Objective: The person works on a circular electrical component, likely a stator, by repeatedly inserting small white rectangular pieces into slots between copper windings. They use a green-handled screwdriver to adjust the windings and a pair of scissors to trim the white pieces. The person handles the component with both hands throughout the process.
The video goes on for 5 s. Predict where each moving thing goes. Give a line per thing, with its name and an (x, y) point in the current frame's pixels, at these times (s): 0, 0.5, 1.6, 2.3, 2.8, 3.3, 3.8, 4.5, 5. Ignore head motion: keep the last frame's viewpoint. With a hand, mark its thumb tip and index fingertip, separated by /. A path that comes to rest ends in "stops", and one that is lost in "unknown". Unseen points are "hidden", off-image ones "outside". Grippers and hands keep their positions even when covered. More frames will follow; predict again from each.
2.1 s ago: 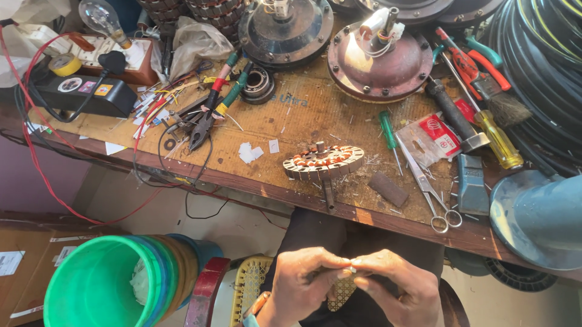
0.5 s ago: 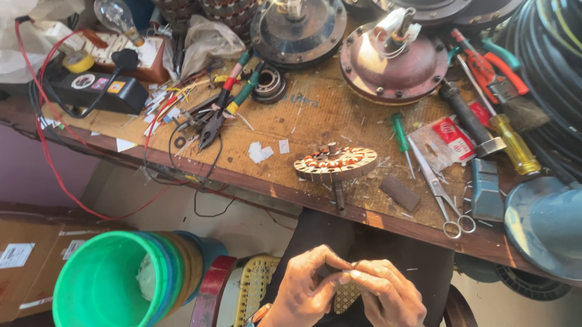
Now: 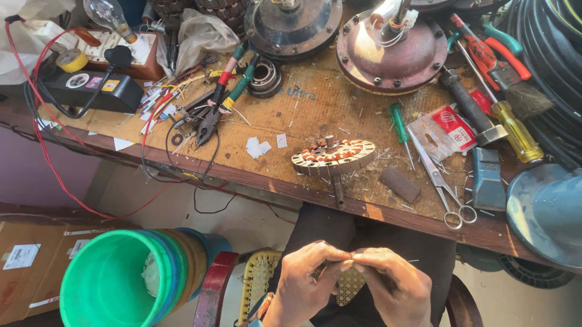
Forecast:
round stator with copper windings and shaft: (333, 156) (333, 156) (333, 156) (333, 156) (333, 156) (344, 148) (351, 135) (332, 128) (333, 129)
small white insulation piece: (351, 262) (353, 264) (351, 266) (358, 271) (450, 269) (424, 252) (372, 141) (352, 134) (345, 133)
left hand: (348, 263)/(347, 256) (348, 267)/(348, 264) (355, 272)/(345, 267) (353, 289)/(359, 284) (344, 232)/(323, 176) (338, 156)/(346, 133) (348, 147)/(350, 122) (343, 146)/(344, 111) (337, 140)/(342, 126)
right hand: (358, 265)/(360, 255) (354, 272)/(361, 262) (352, 275)/(357, 265) (365, 277)/(367, 273) (449, 277)/(452, 261) (421, 250)/(426, 246) (379, 139)/(383, 137) (362, 138)/(359, 130) (355, 132)/(353, 129)

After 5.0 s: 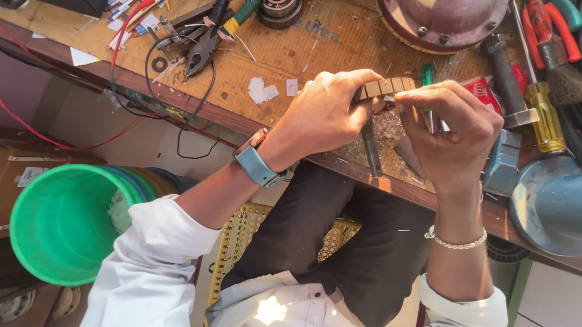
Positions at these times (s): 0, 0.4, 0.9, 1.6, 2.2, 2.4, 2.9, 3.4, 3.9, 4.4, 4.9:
round stator with copper windings and shaft: (375, 91) (385, 95) (384, 99) (384, 103) (372, 122) (390, 111) (395, 97) (399, 94) (399, 97) (402, 98) (404, 96)
small white insulation piece: (388, 99) (394, 104) hidden hidden (443, 62) (411, 32) (473, 101) (420, 109) (407, 112) (408, 111) hidden
left hand: (373, 105)/(382, 87) (387, 111)/(383, 86) (379, 116)/(369, 99) (380, 121)/(369, 103) (360, 133)/(383, 113) (377, 124)/(395, 99) (391, 113)/(390, 90) (395, 111)/(384, 95) (387, 112)/(379, 100) (378, 112)/(377, 102) (379, 116)/(377, 105)
right hand: (400, 99)/(403, 97) (405, 112)/(404, 104) (409, 125)/(404, 111) (400, 133)/(398, 118) (441, 62)/(449, 70) (420, 37)/(426, 38) (477, 101)/(502, 86) (424, 108)/(437, 109) (417, 107)/(422, 106) (414, 113)/(415, 112) (414, 113)/(412, 110)

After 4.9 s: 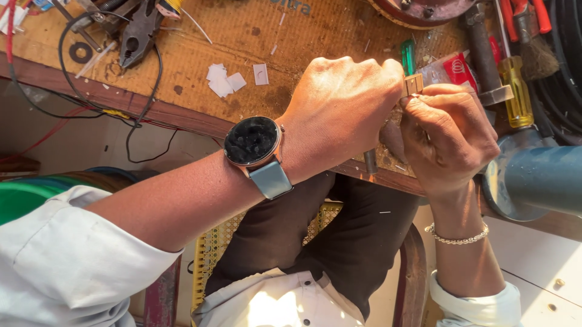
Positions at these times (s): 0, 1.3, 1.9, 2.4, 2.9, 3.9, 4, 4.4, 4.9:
round stator with copper windings and shaft: (407, 86) (408, 84) (410, 83) (413, 77) (409, 81) (377, 86) (368, 100) (354, 123) (355, 128)
small white insulation piece: hidden hidden hidden hidden (398, 100) (377, 100) (370, 111) (363, 124) (353, 140)
left hand: (373, 106)/(372, 95) (390, 119)/(375, 96) (380, 108)/(375, 95) (380, 113)/(378, 95) (378, 98)/(372, 89) (365, 106)/(360, 83) (357, 115)/(363, 88) (355, 151)/(361, 94) (349, 145)/(356, 102)
right hand: (409, 102)/(412, 102) (408, 108)/(410, 100) (407, 108)/(408, 101) (405, 100)/(406, 102) (407, 108)/(406, 105) (384, 118)/(386, 109) (377, 116)/(394, 110) (348, 138)/(377, 94) (349, 147)/(370, 111)

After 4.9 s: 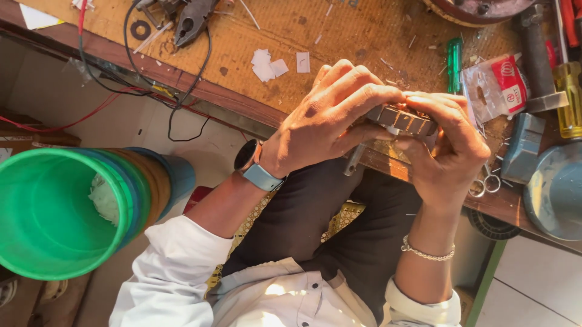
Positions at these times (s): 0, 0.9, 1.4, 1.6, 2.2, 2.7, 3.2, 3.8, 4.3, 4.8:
round stator with copper windings and shaft: (396, 118) (394, 130) (409, 106) (407, 108) (396, 128) (388, 140) (384, 141) (384, 138) (381, 139) (381, 143)
small white insulation piece: (393, 131) (391, 142) (410, 120) (407, 120) hidden hidden hidden hidden hidden hidden
left hand: (388, 135)/(400, 91) (382, 148)/(402, 99) (399, 125)/(409, 85) (391, 124)/(403, 88) (389, 148)/(397, 107) (378, 174)/(391, 134) (373, 160)/(389, 139) (375, 156)/(387, 139) (375, 157)/(386, 139) (370, 164)/(388, 142)
right hand: (388, 137)/(413, 103) (388, 143)/(406, 117) (410, 120)/(421, 91) (403, 123)/(425, 91) (395, 131)/(421, 110) (388, 151)/(426, 130) (384, 151)/(408, 140) (379, 152)/(406, 141) (384, 148)/(405, 148) (386, 155)/(408, 141)

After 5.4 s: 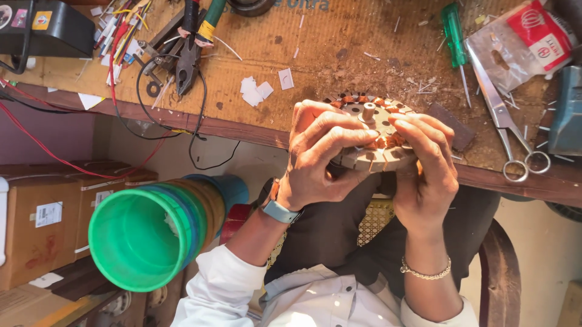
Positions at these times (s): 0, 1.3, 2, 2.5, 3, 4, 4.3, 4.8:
round stator with copper windings and shaft: (371, 134) (392, 112) (373, 59) (374, 72) (395, 75) (406, 87) (409, 89) (408, 95)
green-handled screwdriver: (456, 50) (456, 50) outside outside (562, 82) (527, 110) (531, 130) (514, 140)
left hand: (372, 161)/(371, 136) (368, 138)/(382, 108) (370, 72)/(361, 27) (382, 82)/(375, 49) (401, 84)/(399, 55) (415, 98)/(404, 70) (418, 100)/(404, 72) (417, 107)/(404, 75)
right hand: (395, 152)/(400, 124) (498, 118)/(491, 98) outside outside (518, 71)/outside (499, 107)/outside (501, 121)/outside (493, 137)/outside

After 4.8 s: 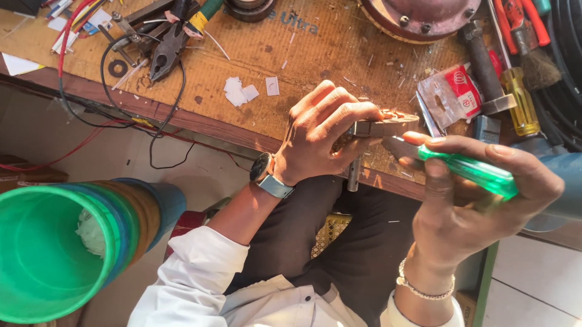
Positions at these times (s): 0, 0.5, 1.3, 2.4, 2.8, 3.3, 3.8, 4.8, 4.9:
round stator with copper windings and shaft: (375, 126) (371, 131) (376, 128) (376, 133) (369, 138) (366, 131) (361, 95) (363, 122) (361, 123)
green-handled screwdriver: (452, 163) (432, 197) (478, 200) (477, 217) (481, 225) (499, 232) (474, 201) (480, 146) (465, 143)
left hand: (379, 137)/(375, 110) (370, 144)/(386, 122) (365, 151)/(380, 137) (355, 161)/(371, 129) (351, 157)/(358, 145) (350, 144)/(381, 131) (355, 109)/(344, 29) (359, 131)/(366, 104) (360, 134)/(368, 106)
right hand: (437, 161)/(494, 165) (422, 194)/(449, 189) (473, 202)/(475, 202) (486, 227)/(479, 217) (490, 237)/(482, 224) (510, 252)/(498, 228) (484, 200)/(476, 188) (460, 144)/(478, 125) (440, 135)/(465, 125)

